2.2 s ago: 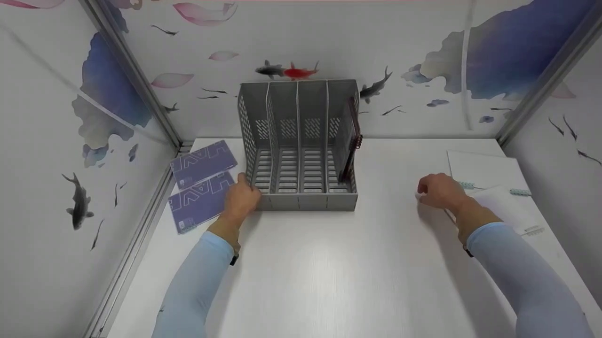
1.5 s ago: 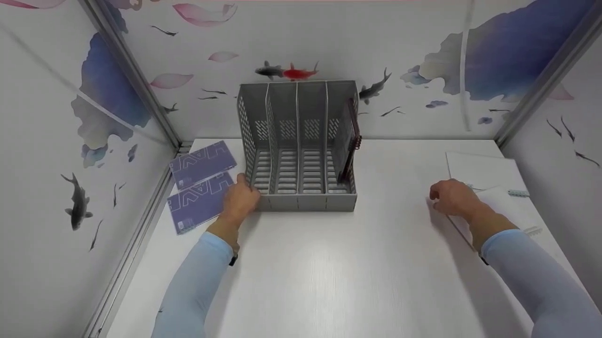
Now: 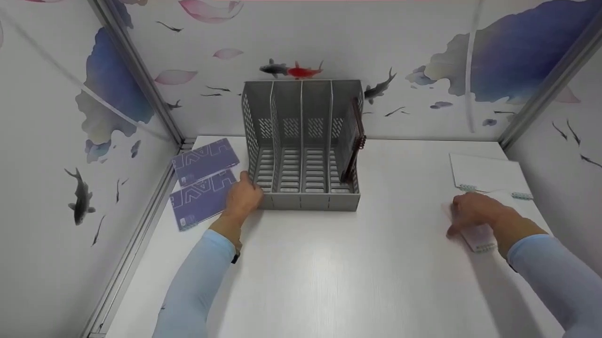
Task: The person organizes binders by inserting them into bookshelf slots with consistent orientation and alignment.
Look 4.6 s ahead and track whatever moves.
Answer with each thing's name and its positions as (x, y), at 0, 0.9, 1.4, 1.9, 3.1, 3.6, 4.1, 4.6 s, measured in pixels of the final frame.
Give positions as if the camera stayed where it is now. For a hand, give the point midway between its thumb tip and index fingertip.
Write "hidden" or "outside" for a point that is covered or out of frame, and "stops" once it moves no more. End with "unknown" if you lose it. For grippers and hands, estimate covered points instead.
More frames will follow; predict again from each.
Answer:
translucent lavender-white ring notebook: (497, 220) (498, 219) (497, 218) (494, 216) (472, 186) (462, 180) (457, 182) (453, 179)
right hand: (454, 220) (470, 232) (467, 230) (470, 222) (482, 195) (486, 186) (474, 188) (466, 193)

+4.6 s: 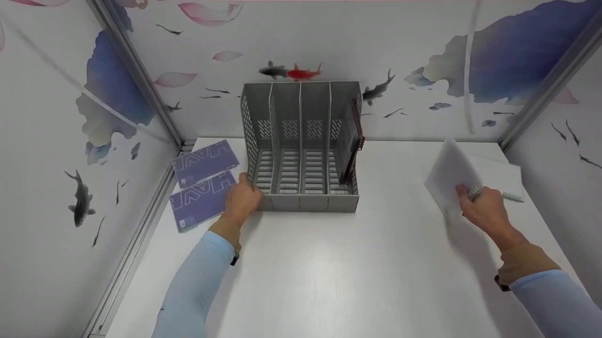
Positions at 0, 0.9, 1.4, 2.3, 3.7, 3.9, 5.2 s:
translucent lavender-white ring notebook: (452, 180) (446, 178) (432, 168) (409, 163) (365, 161) (362, 159) (338, 141)
right hand: (465, 194) (460, 189) (447, 183) (423, 175) (381, 168) (376, 166) (349, 150)

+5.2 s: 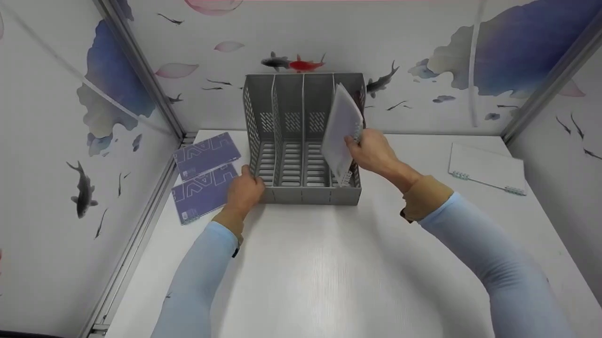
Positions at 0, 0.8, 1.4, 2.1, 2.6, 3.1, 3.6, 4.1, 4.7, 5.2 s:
translucent lavender-white ring notebook: (341, 133) (329, 129) (329, 133) stops
right hand: (352, 143) (337, 142) (336, 148) (334, 152) (334, 148) (335, 143) (336, 142) (332, 157) (332, 160) (336, 167)

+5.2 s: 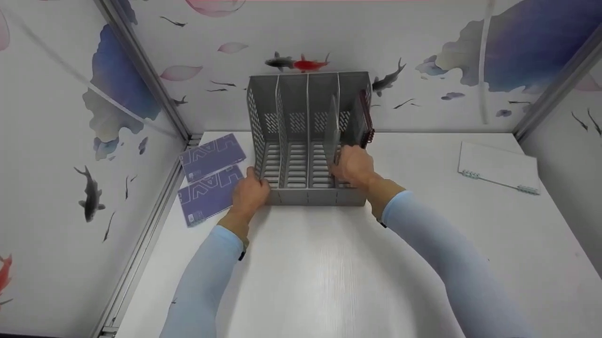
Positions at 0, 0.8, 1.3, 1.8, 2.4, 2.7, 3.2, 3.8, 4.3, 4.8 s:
right hand: (342, 168) (358, 173) (370, 177) (378, 174) (397, 175) (409, 176) (426, 174) (452, 174) (460, 180) (457, 188)

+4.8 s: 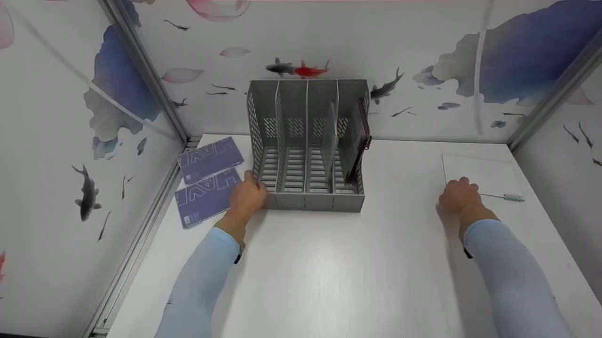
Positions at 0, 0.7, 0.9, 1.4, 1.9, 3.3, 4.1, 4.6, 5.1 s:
gray lettered notebook with white back and teal rings: (481, 177) (475, 190) (473, 192) (471, 192) (469, 196) (471, 196) (465, 197) (456, 193) (454, 189)
right hand: (452, 197) (442, 193) (439, 192) (454, 194) (455, 198) (441, 195) (451, 189) (455, 193) (457, 192)

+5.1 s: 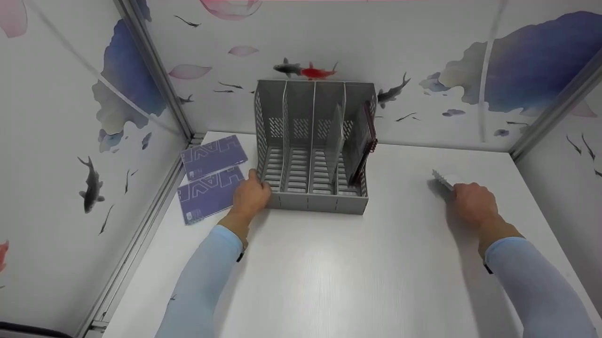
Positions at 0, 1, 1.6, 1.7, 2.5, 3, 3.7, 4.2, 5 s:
gray lettered notebook with white back and teal rings: (457, 195) (451, 182) (438, 180) (436, 180) (415, 181) (405, 182) (390, 177) (375, 169) (364, 155)
right hand: (459, 198) (459, 178) (451, 173) (448, 173) (432, 174) (422, 179) (413, 179) (404, 176) (395, 169)

